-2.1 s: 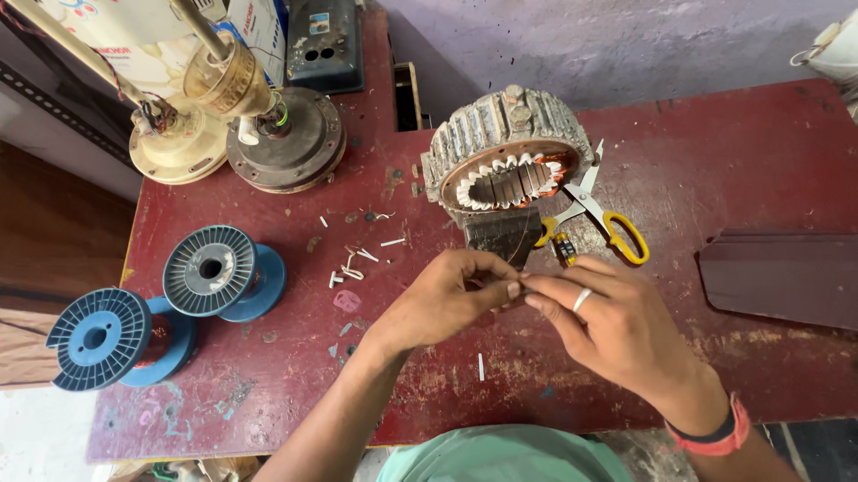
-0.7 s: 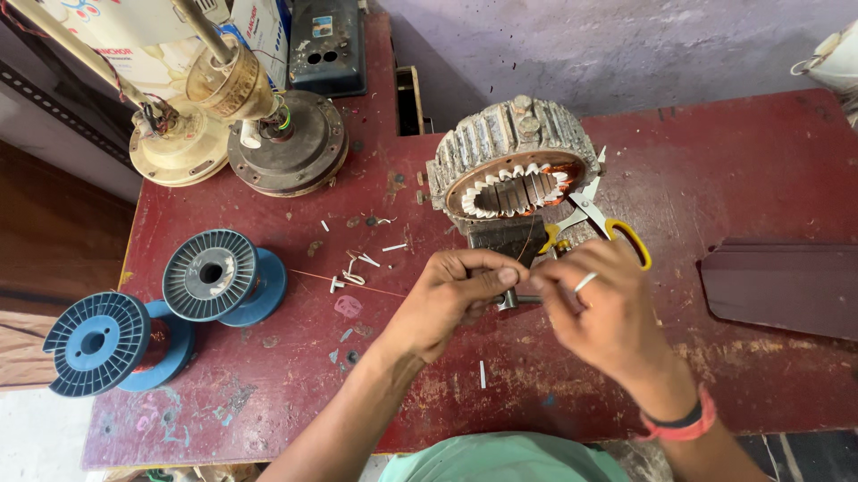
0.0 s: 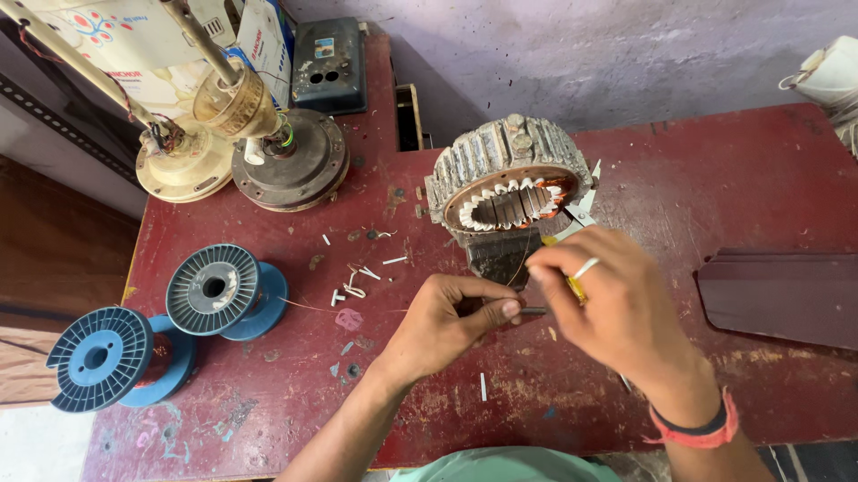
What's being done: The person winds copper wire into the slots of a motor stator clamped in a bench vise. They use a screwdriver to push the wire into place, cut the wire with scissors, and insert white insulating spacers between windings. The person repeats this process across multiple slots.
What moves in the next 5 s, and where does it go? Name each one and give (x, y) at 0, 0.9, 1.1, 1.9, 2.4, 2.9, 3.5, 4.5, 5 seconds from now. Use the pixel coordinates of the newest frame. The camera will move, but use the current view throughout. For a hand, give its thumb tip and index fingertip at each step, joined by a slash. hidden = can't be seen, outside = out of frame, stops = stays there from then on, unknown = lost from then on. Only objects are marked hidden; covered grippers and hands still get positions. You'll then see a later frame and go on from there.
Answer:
thin copper wire: (516, 287) (496, 284) (501, 283) (498, 287) (497, 293) (498, 286) (496, 285) (502, 285) (467, 290)
left hand: (513, 304)/(521, 302) (489, 284)/(490, 267) (488, 286)/(488, 281) (478, 278)/(487, 285) (485, 291)/(488, 301) (486, 284)/(489, 288) (476, 285)/(481, 286) (432, 277)/(441, 261) (428, 283)/(433, 266)
right hand: (545, 265)/(550, 260) (505, 295)/(503, 287) (511, 280)/(511, 273) (572, 252)/(566, 251) (667, 231)/(667, 238) (508, 296)/(509, 278) (520, 299)/(511, 272) (515, 290)/(511, 279) (481, 319)/(474, 303)

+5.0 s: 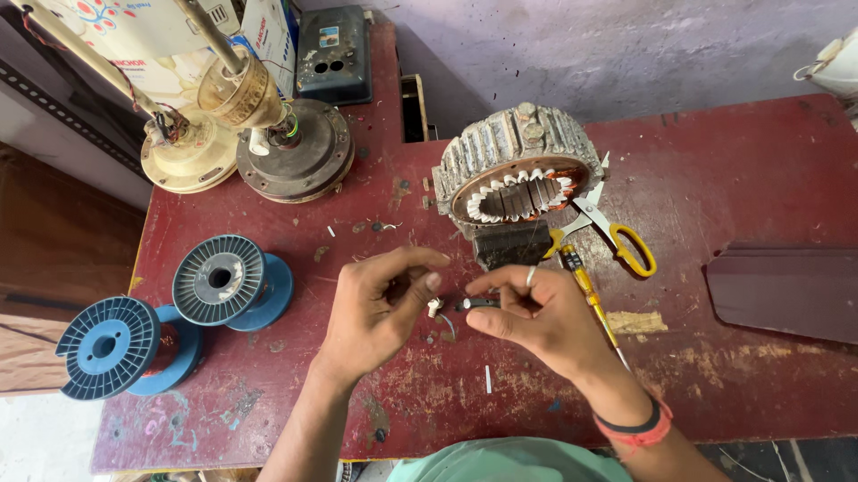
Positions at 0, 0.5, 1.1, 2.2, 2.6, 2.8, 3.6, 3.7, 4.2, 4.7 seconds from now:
thin copper wire: (472, 284) (477, 288) (499, 288) (513, 284) (506, 291) (501, 289) (506, 284) (508, 285) (525, 291) (514, 289)
left hand: (433, 277)/(438, 259) (410, 294)/(425, 271) (432, 318)/(425, 314) (446, 248)/(452, 248) (486, 306)/(487, 311) (478, 292)/(487, 294) (487, 281)/(494, 284) (483, 277)/(490, 278) (482, 277)/(497, 290) (464, 266)/(478, 283)
right hand: (486, 314)/(479, 297) (485, 298)/(492, 309) (504, 298)/(488, 294) (560, 268)/(557, 259) (590, 252)/(593, 243) (604, 249)/(606, 242) (526, 289)/(522, 276) (543, 286)/(540, 277) (550, 300)/(551, 293) (588, 300)/(586, 284)

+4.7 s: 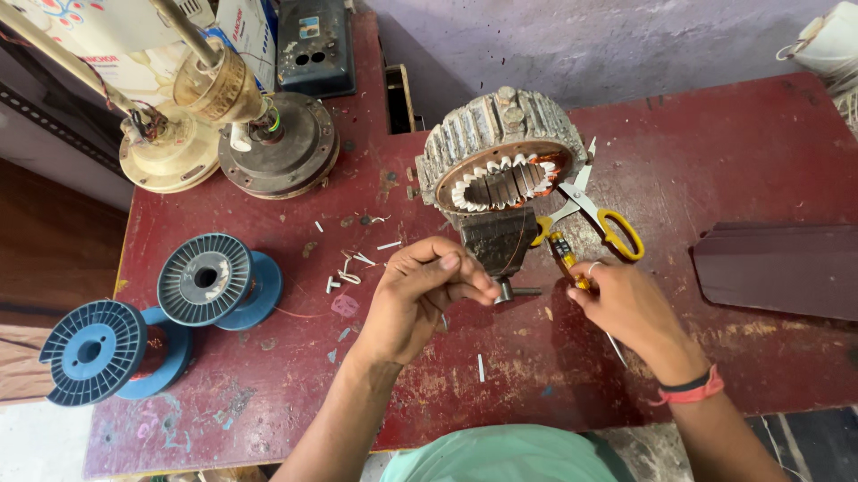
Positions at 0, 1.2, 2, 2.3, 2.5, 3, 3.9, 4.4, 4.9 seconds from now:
yellow-handled scissors: (585, 204) (578, 197) (655, 170) (624, 322) (544, 356) (522, 350) (486, 313) (672, 238) (655, 237)
yellow screwdriver: (582, 283) (560, 271) stops
thin copper wire: (500, 276) (495, 273) (483, 278) (491, 274) (474, 267) (479, 276) (482, 276) (477, 274) (485, 272)
left hand: (449, 255)/(464, 271) (447, 248)/(457, 265) (436, 253)/(439, 268) (423, 241)/(433, 257) (417, 238)/(428, 255) (411, 241)/(422, 257) (436, 256)/(438, 277) (410, 251)/(424, 270) (425, 250)/(439, 262)
right hand: (578, 286)/(576, 270) (535, 227)/(598, 202) (679, 207)/(670, 193) (646, 346)/(594, 350) (601, 413)/(539, 388) (600, 402)/(517, 376) (487, 408)/(479, 325) (595, 303)/(627, 256) (641, 276)/(676, 250)

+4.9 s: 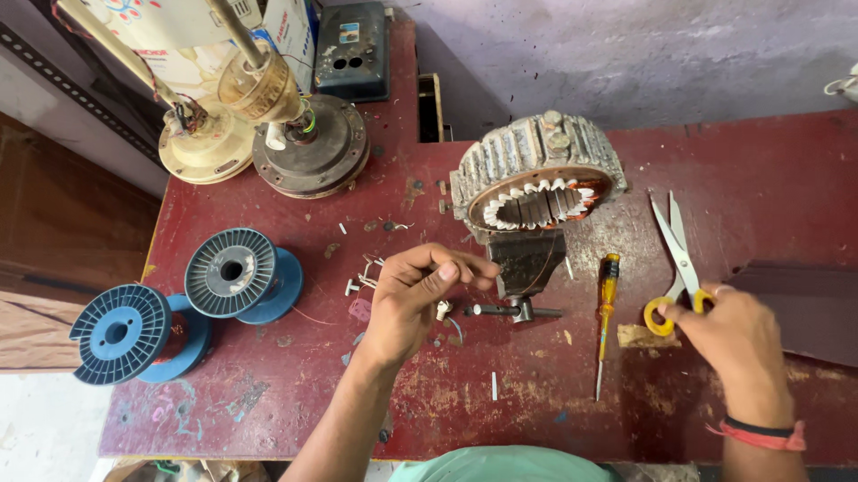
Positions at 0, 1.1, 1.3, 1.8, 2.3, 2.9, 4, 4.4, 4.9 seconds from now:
thin copper wire: (512, 293) (479, 305) (481, 288) (446, 286) (459, 296) (504, 299) (534, 233) (537, 230) (546, 227)
left hand: (452, 265)/(465, 279) (442, 296)/(454, 301) (443, 272)/(471, 276) (434, 261)/(466, 250) (437, 266)/(455, 270) (438, 372)/(430, 339) (520, 241)/(517, 200) stops
right hand: (666, 304)/(704, 281) (660, 421)/(666, 409) (554, 336)/(560, 309) (454, 299)/(451, 298) (477, 298)/(466, 293) (509, 311)/(507, 289) (541, 236)/(554, 227) (540, 233)/(552, 226) (548, 230)/(552, 231)

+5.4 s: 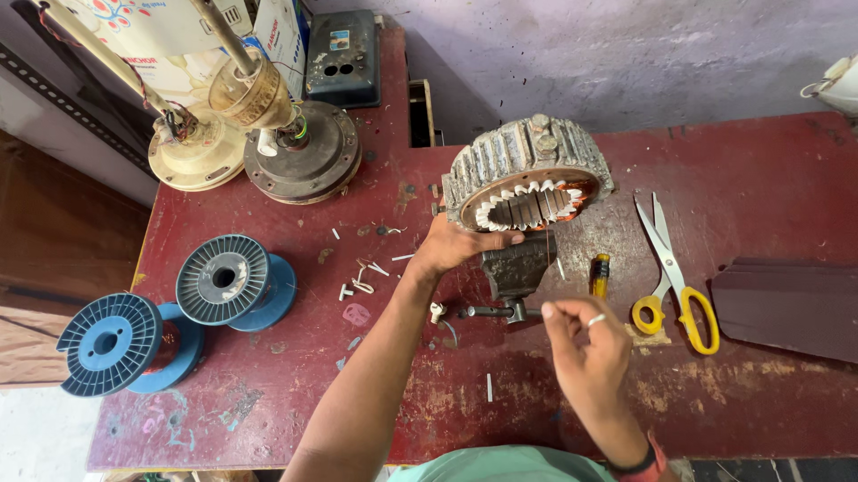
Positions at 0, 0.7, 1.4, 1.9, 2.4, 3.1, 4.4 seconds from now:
thin copper wire: (548, 268) (533, 295) (539, 309) (535, 276) (511, 222) (517, 197) (532, 236)
left hand: (517, 243)/(514, 205) (445, 272)/(433, 238) (539, 295)/(546, 273) (533, 275)/(533, 254) (397, 223)/(423, 217) (454, 136)/(494, 157) (453, 138)/(489, 154)
right hand: (548, 310)/(549, 314) (532, 366)/(532, 362) (543, 368)/(547, 355) (552, 286)/(556, 272) (526, 215)/(532, 203) (523, 195)/(530, 191) (532, 250)/(539, 236)

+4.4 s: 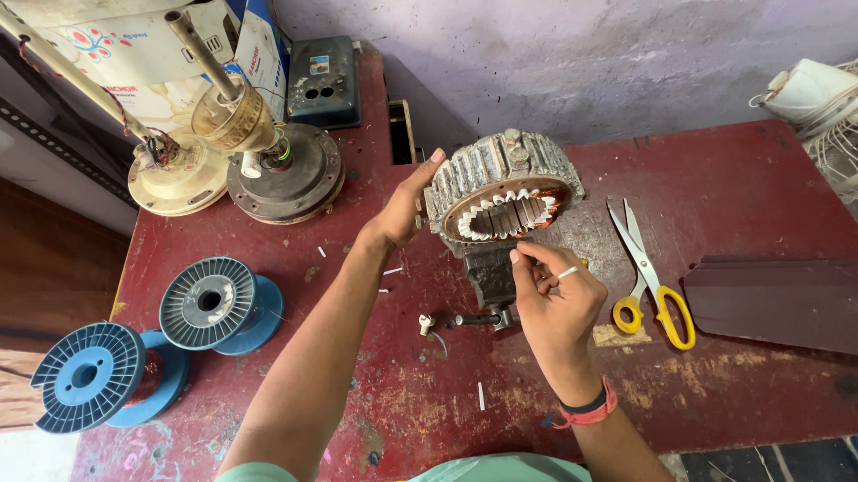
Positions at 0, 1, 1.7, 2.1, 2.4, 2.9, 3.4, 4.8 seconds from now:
left hand: (436, 153)/(470, 168) (446, 153)/(476, 162) (435, 178)/(455, 162) (511, 238)/(491, 203) (512, 242)/(496, 210) (512, 249)/(502, 213) (506, 248)/(499, 217) (508, 246)/(500, 209)
right hand: (516, 256)/(522, 242) (520, 249)/(525, 253) (526, 251)/(530, 263) (529, 251)/(532, 259) (528, 251)/(533, 259) (524, 239)/(532, 241) (530, 245)/(531, 252) (531, 239)/(527, 189)

